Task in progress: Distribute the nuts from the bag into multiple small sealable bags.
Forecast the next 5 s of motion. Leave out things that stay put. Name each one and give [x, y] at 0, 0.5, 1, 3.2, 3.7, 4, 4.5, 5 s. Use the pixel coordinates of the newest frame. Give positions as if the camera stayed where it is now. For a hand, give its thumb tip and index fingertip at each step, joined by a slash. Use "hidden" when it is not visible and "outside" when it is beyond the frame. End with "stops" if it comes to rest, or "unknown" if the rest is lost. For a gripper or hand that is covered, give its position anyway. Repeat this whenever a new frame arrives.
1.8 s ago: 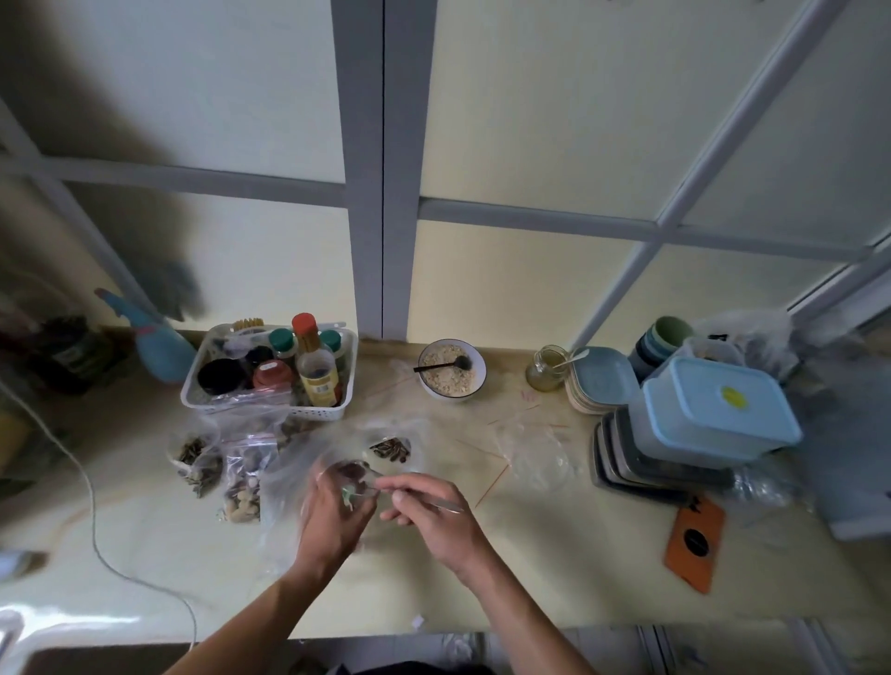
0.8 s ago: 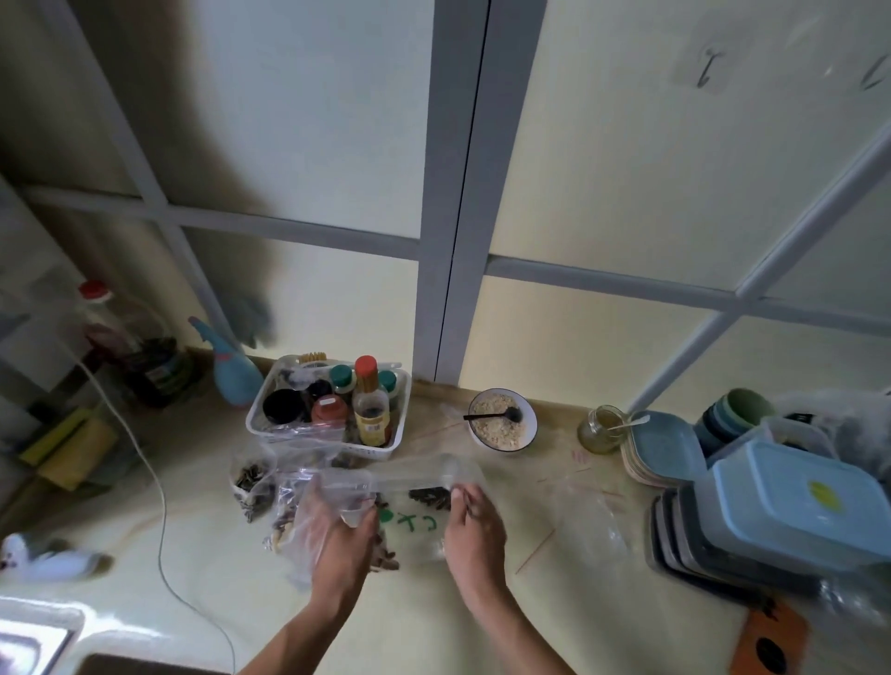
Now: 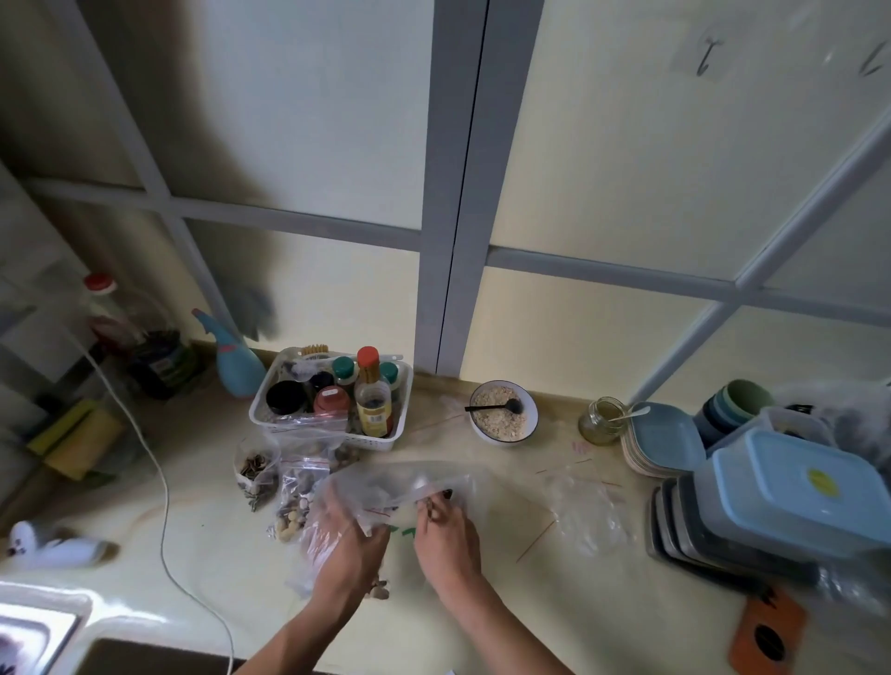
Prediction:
metal spoon: [427, 508] [391, 497] [399, 524] hidden [471, 549] [484, 564] [466, 582] [471, 586]
large clear plastic bag with green markings: [394, 515] [379, 514] [383, 520] hidden [443, 543] [459, 543] [450, 546] [451, 549]
small sealable bag of nuts: [376, 573] hidden hidden hidden hidden hidden [423, 596] [427, 600]
left hand: [375, 523]/[317, 493] [376, 522]/[322, 454] [390, 543]/[361, 470] unknown
right hand: [429, 498]/[419, 499] [390, 494]/[384, 512] [401, 506]/[392, 509] unknown

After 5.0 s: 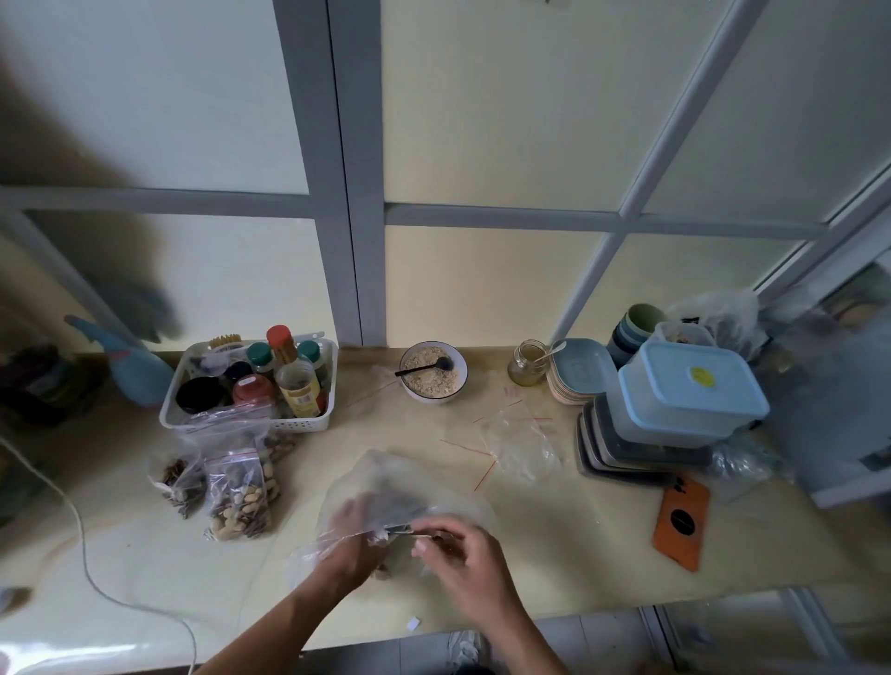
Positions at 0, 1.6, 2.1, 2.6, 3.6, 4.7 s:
metal spoon: [411, 533] [456, 495] [431, 485] [425, 491] [413, 475] hidden
large clear plastic bag with green markings: [397, 508] [381, 482] [362, 491] [350, 488] [347, 466] [401, 442]
small sealable bag of nuts: [379, 560] hidden hidden hidden [341, 486] hidden
left hand: [392, 538]/[384, 543] [357, 476]/[322, 453] [335, 482]/[300, 489] [340, 471]/[320, 437] [336, 451]/[332, 477] [435, 457]/[401, 382]
right hand: [423, 539]/[413, 528] [452, 500]/[446, 499] [414, 499]/[415, 502] [430, 482]/[426, 500] [411, 474]/[413, 484] [426, 479]/[424, 475]

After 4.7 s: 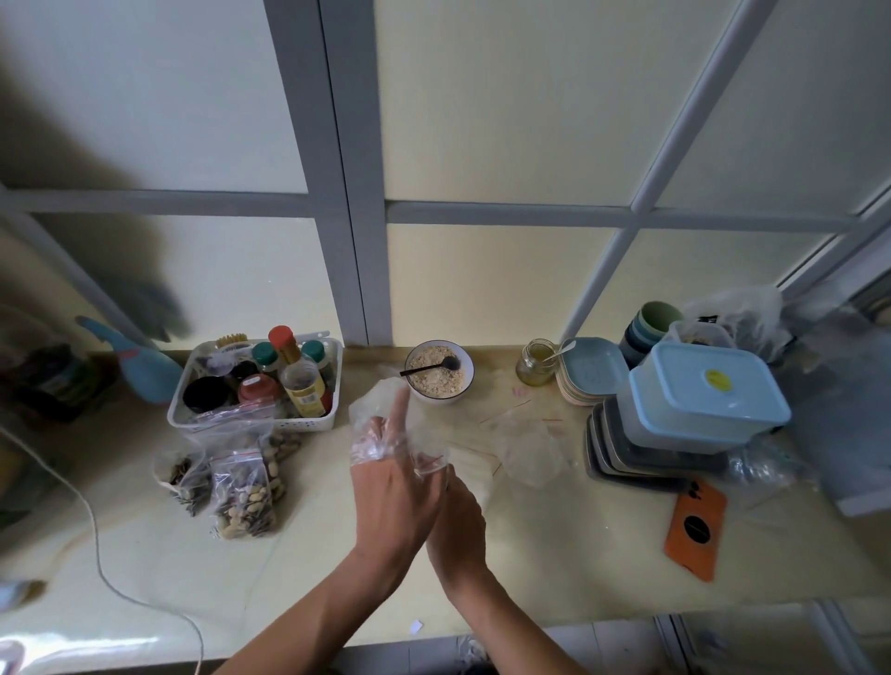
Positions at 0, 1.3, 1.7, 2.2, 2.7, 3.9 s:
metal spoon: hidden [436, 467] [425, 471] [389, 492] [393, 479] [392, 476]
large clear plastic bag with green markings: [401, 445] [351, 479] [355, 481] [353, 481] [349, 483] [336, 466]
small sealable bag of nuts: hidden [366, 481] [371, 485] [362, 488] [358, 493] [321, 476]
left hand: [434, 463]/[399, 386] [384, 502]/[359, 472] [379, 503]/[364, 463] [373, 499]/[358, 458] [374, 498]/[351, 474] [321, 435]/[305, 431]
right hand: [428, 483]/[427, 478] [487, 459]/[460, 468] [466, 458]/[444, 470] [400, 513]/[378, 494] [430, 500]/[410, 488] [374, 503]/[385, 499]

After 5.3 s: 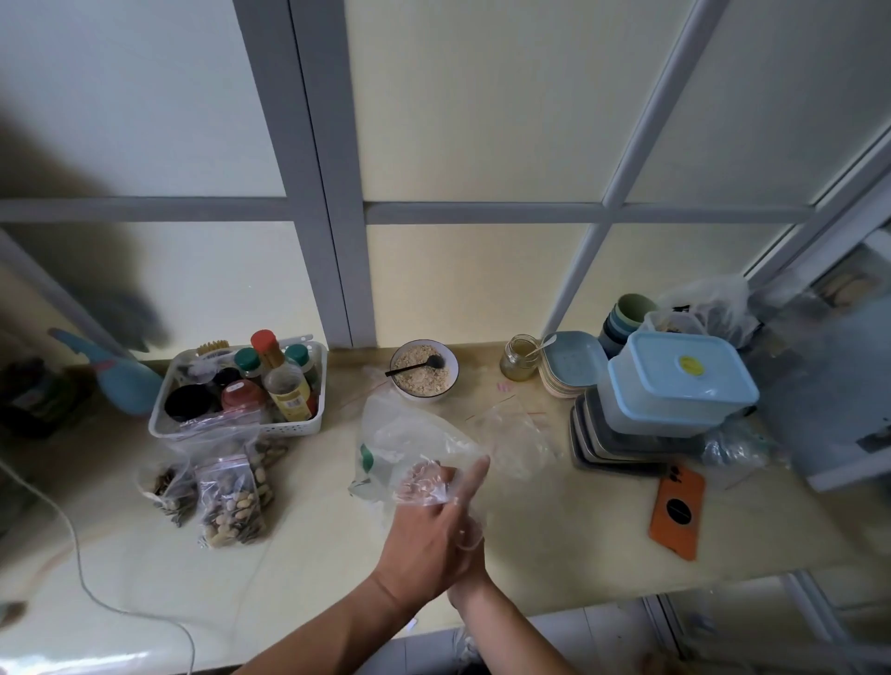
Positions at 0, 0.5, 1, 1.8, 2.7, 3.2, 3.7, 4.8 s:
metal spoon: hidden [397, 483] [397, 472] [370, 508] [359, 512] [349, 477] [387, 475] [395, 464]
large clear plastic bag with green markings: hidden [343, 468] [325, 494] [324, 488] [308, 493] [297, 495] [299, 479] [349, 444]
small sealable bag of nuts: hidden hidden [336, 510] [344, 507] [316, 507] [308, 514] [293, 499] hidden

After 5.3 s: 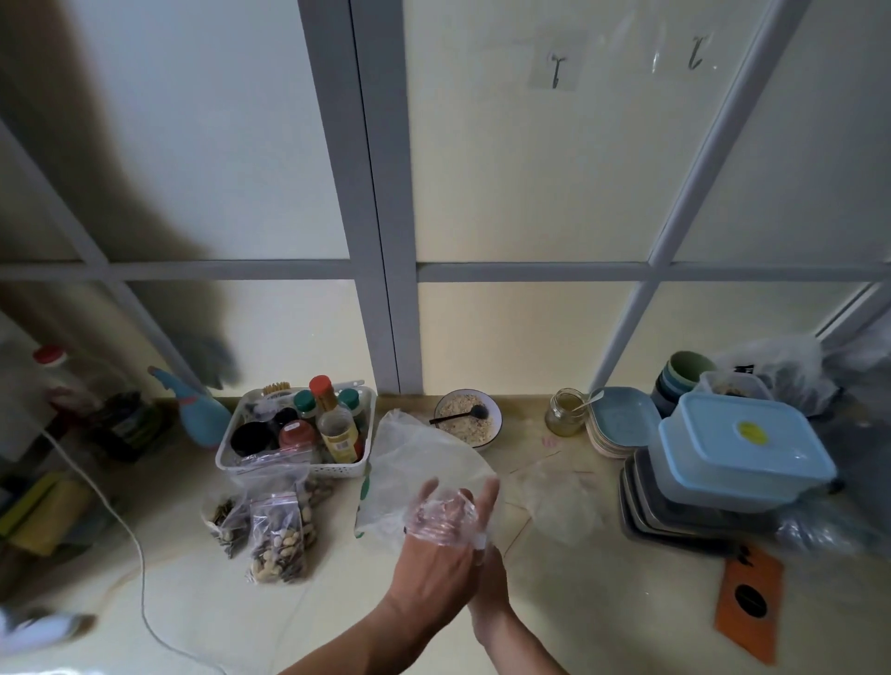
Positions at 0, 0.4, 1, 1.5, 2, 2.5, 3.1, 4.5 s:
metal spoon: [480, 546] [459, 538] [427, 528] [419, 529] [409, 509] [413, 505] [341, 564] [397, 554]
large clear plastic bag with green markings: [422, 480] [400, 481] [364, 483] [361, 507] [364, 509] [360, 509] [350, 508] [334, 525]
small sealable bag of nuts: hidden hidden hidden hidden [354, 548] [348, 549] [342, 555] [338, 562]

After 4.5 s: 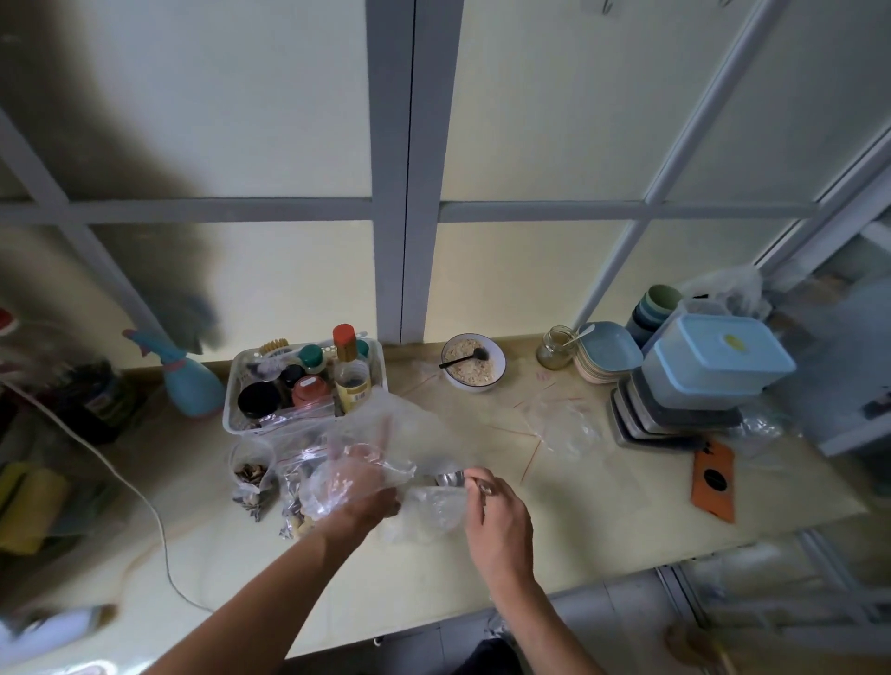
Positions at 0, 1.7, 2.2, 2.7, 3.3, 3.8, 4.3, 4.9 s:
metal spoon: [462, 480] hidden hidden [520, 461] [516, 445] [492, 474] [514, 430] [488, 455]
large clear plastic bag with green markings: [387, 466] hidden hidden [435, 443] [410, 497] [408, 495] [408, 495] [417, 478]
small sealable bag of nuts: [391, 501] hidden hidden hidden [444, 515] [442, 505] [433, 508] [422, 495]

